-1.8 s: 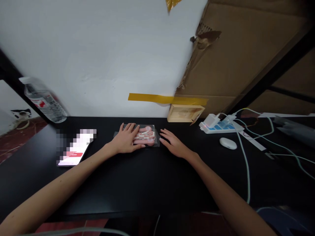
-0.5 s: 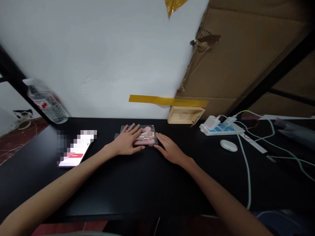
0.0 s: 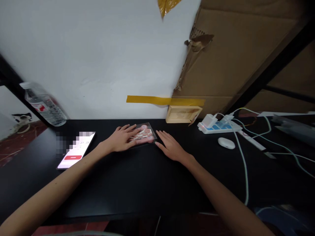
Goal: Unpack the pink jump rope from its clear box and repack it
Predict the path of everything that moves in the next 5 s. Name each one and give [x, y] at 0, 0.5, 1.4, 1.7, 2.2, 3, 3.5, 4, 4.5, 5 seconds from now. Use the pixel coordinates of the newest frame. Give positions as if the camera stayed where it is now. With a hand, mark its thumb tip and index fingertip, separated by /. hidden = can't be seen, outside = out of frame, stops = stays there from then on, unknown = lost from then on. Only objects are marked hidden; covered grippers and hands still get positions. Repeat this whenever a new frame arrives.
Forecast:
clear plastic box: [139, 136] [146, 139] [147, 140] [147, 140] [147, 140] [147, 140] [147, 140] [147, 140] [147, 140] [143, 141]
pink beaded jump rope: [142, 135] [147, 138] [147, 139] [147, 139] [147, 139] [147, 139] [147, 139] [147, 139] [147, 139] [144, 139]
left hand: [137, 141]/[142, 129] [139, 138]/[142, 132] [132, 144]/[135, 133] [133, 147]/[136, 134] [133, 144]/[134, 134] stops

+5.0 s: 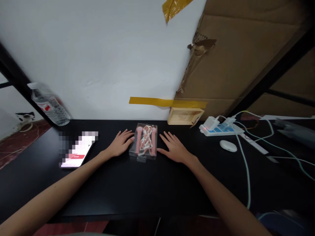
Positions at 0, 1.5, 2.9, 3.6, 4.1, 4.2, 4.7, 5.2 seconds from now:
pink beaded jump rope: [146, 140] [142, 140] [142, 141] [142, 141] [143, 142] [143, 142] [148, 142] [152, 140]
left hand: [132, 138]/[135, 134] [146, 150]/[145, 133] [145, 153]/[145, 133] [144, 153]/[146, 133] [145, 154]/[146, 133] [146, 154]/[146, 133] [146, 155]/[146, 133] [140, 152]/[142, 131]
right hand: [156, 149]/[159, 135] [161, 144]/[161, 134] [161, 149]/[158, 135] [157, 145]/[154, 141] [156, 143]/[153, 141] [156, 143]/[152, 142] [163, 142]/[160, 143] [166, 145]/[163, 131]

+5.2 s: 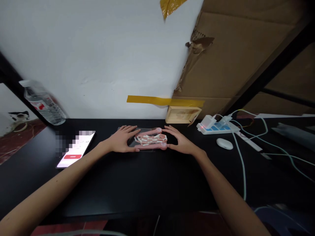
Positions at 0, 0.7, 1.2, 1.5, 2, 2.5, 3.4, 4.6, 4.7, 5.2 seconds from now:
clear plastic box: [138, 140] [136, 137] [137, 139] [137, 137] [134, 131] [130, 125] [140, 122] stops
pink beaded jump rope: [151, 139] [153, 140] [154, 141] [154, 140] [161, 137] [164, 137] [148, 142] stops
left hand: [139, 151]/[141, 130] [137, 149]/[138, 128] [137, 151]/[139, 129] [137, 150]/[139, 129] [135, 138]/[131, 124] [126, 130]/[125, 122] [139, 139]/[142, 132] [135, 149]/[133, 132] stops
right hand: [165, 144]/[162, 130] [162, 148]/[158, 136] [161, 149]/[154, 135] [158, 149]/[153, 137] [164, 144]/[161, 132] [168, 144]/[163, 131] [153, 150]/[152, 131] [155, 155]/[156, 130] stops

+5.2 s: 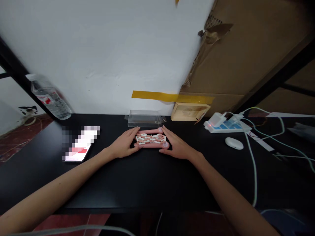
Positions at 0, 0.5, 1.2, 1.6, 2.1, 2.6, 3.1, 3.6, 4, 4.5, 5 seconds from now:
pink beaded jump rope: [151, 139] [151, 140] [154, 140] [153, 139] [152, 137] [145, 126] [147, 134] [147, 138] [148, 139] stops
left hand: [139, 145]/[140, 129] [141, 148]/[144, 131] [154, 150]/[153, 132] [152, 149]/[153, 133] [147, 141]/[148, 134] [152, 133]/[150, 132] [153, 140]/[158, 137] [146, 130]/[160, 138] [152, 140]/[161, 142] [153, 143]/[162, 144] [153, 144]/[164, 147]
right hand: [159, 151]/[160, 127] [156, 149]/[155, 132] [157, 151]/[156, 130] [159, 148]/[157, 129] [157, 144]/[155, 128] [167, 132]/[162, 118] [149, 111]/[136, 116] [153, 116]/[139, 119] [153, 121]/[137, 121] unknown

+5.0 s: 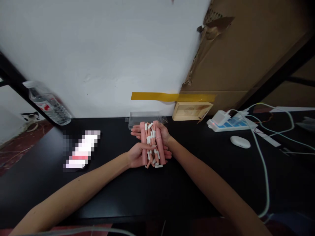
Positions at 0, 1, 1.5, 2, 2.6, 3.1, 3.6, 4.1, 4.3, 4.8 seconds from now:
pink beaded jump rope: [152, 143] [150, 142] [150, 142] [151, 142] [146, 125] [152, 141] [153, 142] [154, 143] stops
left hand: [155, 147]/[166, 149] [153, 143]/[163, 145] [153, 144]/[164, 145] [154, 141]/[164, 147] [150, 135]/[149, 134] [155, 150]/[148, 135] [153, 147]/[151, 134] [150, 141]/[151, 134] [148, 136]/[150, 131] [136, 126]/[135, 124]
right hand: [152, 117]/[137, 126] [153, 117]/[137, 124] [154, 118]/[137, 126] [154, 116]/[137, 125] [161, 113]/[154, 109] [162, 145]/[158, 128] [159, 150]/[156, 132] [157, 150]/[154, 135] [155, 151]/[150, 136] [161, 150]/[154, 138]

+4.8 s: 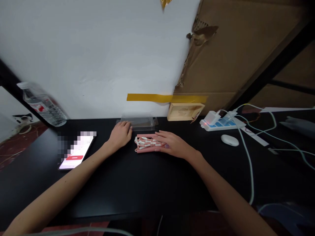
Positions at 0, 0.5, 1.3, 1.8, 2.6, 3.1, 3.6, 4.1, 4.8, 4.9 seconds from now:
clear plastic box: [137, 124] [134, 126] [136, 136] [141, 136] [141, 136] [141, 136] [141, 136] stops
pink beaded jump rope: [151, 143] [157, 142] [163, 139] [159, 135] [157, 135] [155, 134] [155, 135] [151, 135] [151, 139] [149, 138]
left hand: [132, 127]/[132, 125] [134, 129]/[135, 122] [135, 141]/[137, 124] [145, 142]/[142, 125] [143, 138]/[142, 126] [142, 139]/[142, 126] [142, 138]/[142, 126] [141, 138]/[141, 126] [140, 151]/[143, 127] [141, 151]/[143, 127]
right hand: [156, 149]/[150, 137] [161, 151]/[153, 135] [167, 149]/[162, 131] [164, 139]/[161, 127] [171, 145]/[168, 124] [165, 144]/[161, 127] [168, 144]/[165, 125] [163, 140]/[159, 126] [165, 147]/[160, 128] [163, 147]/[159, 128]

